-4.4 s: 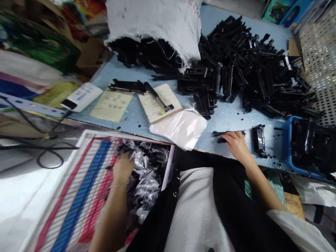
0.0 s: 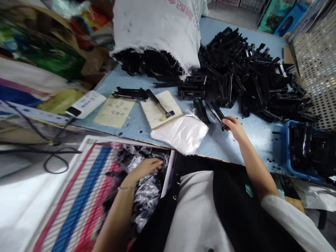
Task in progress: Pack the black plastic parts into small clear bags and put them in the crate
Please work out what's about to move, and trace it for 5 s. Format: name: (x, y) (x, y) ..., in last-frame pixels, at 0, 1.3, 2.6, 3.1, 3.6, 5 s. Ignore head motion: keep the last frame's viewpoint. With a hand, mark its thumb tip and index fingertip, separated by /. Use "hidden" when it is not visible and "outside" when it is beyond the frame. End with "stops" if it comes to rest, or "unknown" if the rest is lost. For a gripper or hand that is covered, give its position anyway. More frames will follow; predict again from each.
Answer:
black plastic part: (217, 115) (231, 144) hidden (254, 146) stops
black plastic part: hidden (265, 94) hidden (250, 144) stops
black plastic part: hidden hidden (238, 121) (246, 137) stops
black plastic part: hidden hidden (216, 98) (221, 98) (230, 126) hidden
black plastic part: hidden hidden hidden hidden (224, 93) (228, 129)
left hand: (174, 159)/(171, 160) (228, 139)/(229, 131) (221, 123)/(214, 117) (220, 122)/(216, 114) (233, 125)/(227, 116) (231, 124)/(229, 124)
right hand: (221, 120)/(221, 122) (255, 101)/(265, 98) (221, 137)/(222, 137) (227, 103)/(226, 101) (235, 108)/(235, 112) (233, 117)/(231, 117)

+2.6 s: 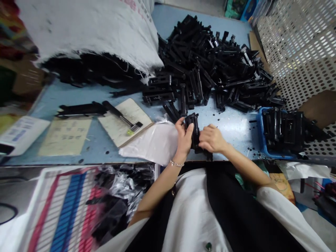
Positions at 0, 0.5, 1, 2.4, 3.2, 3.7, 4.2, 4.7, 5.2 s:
black plastic part: (193, 131) (213, 142) stops
black plastic part: (184, 99) (189, 99) (200, 130) hidden (207, 139) stops
black plastic part: hidden hidden (188, 94) (198, 132) (194, 142) (196, 141) hidden hidden hidden
black plastic part: hidden hidden (182, 102) (182, 102) (182, 102) (196, 100) (198, 137) (201, 133) (198, 135)
left hand: (194, 125)/(188, 120) (192, 125)/(188, 116) (203, 127)/(199, 117) (201, 126)/(201, 125) (191, 137)/(187, 130) (193, 134)/(191, 127) (199, 131)/(204, 131) (207, 143)/(198, 131) (205, 139)/(193, 127)
right hand: (195, 141)/(199, 139) (198, 102)/(197, 99) (202, 108)/(206, 111) (202, 118)/(203, 117) (188, 110)/(192, 112) (198, 103)/(198, 105) (217, 125)/(211, 124) (204, 127)/(197, 125) (206, 121)/(207, 132)

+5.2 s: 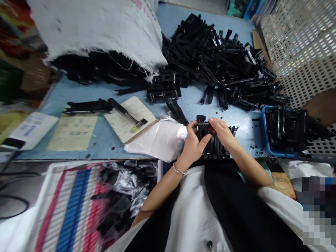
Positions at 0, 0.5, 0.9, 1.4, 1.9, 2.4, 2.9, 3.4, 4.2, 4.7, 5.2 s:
black plastic part: hidden (206, 135) (206, 135) (206, 135) (206, 135) (206, 135) (206, 135) (206, 135) (206, 135) (206, 135) (196, 129)
black plastic part: (203, 130) (195, 134) (201, 137) (196, 137) (192, 139) (193, 139) (191, 141) (194, 131) (177, 150) (152, 156) hidden
small clear bag: hidden hidden hidden hidden hidden hidden hidden (158, 136) (156, 137) (150, 150) hidden
left hand: (209, 134)/(197, 123) (198, 128)/(192, 124) (204, 129)/(198, 126) (200, 135)/(191, 125) (194, 129)/(189, 126) (193, 131)/(188, 128) (191, 128)/(200, 137) (176, 142)/(175, 144) (159, 144)/(165, 133) (161, 178)/(166, 164) unknown
right hand: (210, 116)/(210, 128) (204, 148)/(207, 154) (206, 153)/(207, 156) (203, 154)/(205, 159) (199, 155)/(202, 160) (203, 151)/(203, 159) (223, 138)/(223, 125) (203, 148)/(201, 136) (190, 150)/(184, 158) (174, 172)/(167, 161) (204, 117)/(198, 116)

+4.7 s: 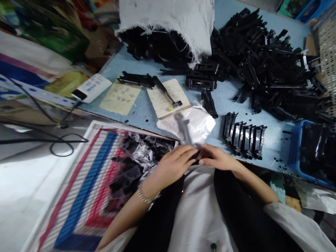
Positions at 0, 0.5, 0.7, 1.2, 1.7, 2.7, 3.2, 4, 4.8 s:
black plastic part: (244, 139) (244, 139) (244, 139) (244, 139) (244, 139) (244, 139) (244, 139) (244, 139) (236, 141)
black plastic part: (236, 135) (236, 135) (236, 135) (236, 135) (236, 135) (232, 138) (227, 118) (213, 138) (136, 147)
black plastic part: (228, 126) (225, 125) (232, 112) (214, 112) (206, 140) hidden hidden hidden hidden
small clear bag: hidden hidden hidden hidden hidden hidden (188, 123) (193, 124) (138, 146)
right hand: (200, 158)/(195, 146) (236, 116)/(230, 114) (241, 119)/(238, 114) (216, 127)/(214, 131) (213, 150)/(209, 155) (241, 127)/(231, 125) (228, 130)/(224, 130) (217, 145)/(211, 150) (245, 133)/(238, 130)

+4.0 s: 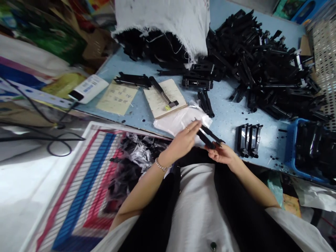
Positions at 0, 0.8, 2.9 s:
black plastic part: (257, 140) (257, 140) (250, 141)
black plastic part: (250, 140) (250, 140) (125, 163)
black plastic part: (242, 140) (232, 140) hidden
black plastic part: (209, 137) (133, 147) hidden
small clear bag: (189, 123) (135, 146) hidden
left hand: (193, 136)/(204, 123) (148, 144)/(147, 141) (142, 148)/(142, 148)
right hand: (213, 143)/(207, 148) (241, 131)/(234, 129) (257, 132)/(248, 129)

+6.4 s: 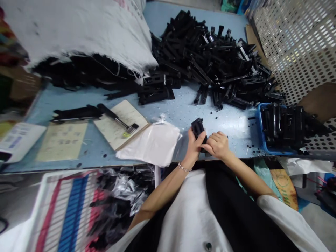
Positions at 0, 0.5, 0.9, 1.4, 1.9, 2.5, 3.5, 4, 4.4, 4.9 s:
black plastic part: (199, 133) (208, 142) stops
black plastic part: (217, 99) (217, 96) (202, 131) (191, 130) (202, 141) (203, 144) stops
black plastic part: hidden hidden (196, 81) (196, 81) (196, 83) (194, 131) (200, 143) stops
black plastic part: hidden hidden hidden hidden hidden (196, 91) (188, 116) (189, 133) (181, 128) (192, 143)
left hand: (203, 132)/(198, 128) (208, 134)/(205, 126) (208, 125)/(207, 127) (192, 122)/(191, 121) (200, 130)/(196, 122) (198, 125)/(198, 127) (172, 115)/(186, 114) (190, 128)/(197, 125) unknown
right hand: (202, 143)/(208, 147) (215, 105)/(217, 99) (212, 127)/(209, 123) (193, 150)/(198, 147) (197, 88)/(197, 85) (199, 112)/(199, 118) (201, 121)/(191, 119) (196, 115)/(199, 116) (185, 150)/(194, 147) (226, 93)/(221, 88)

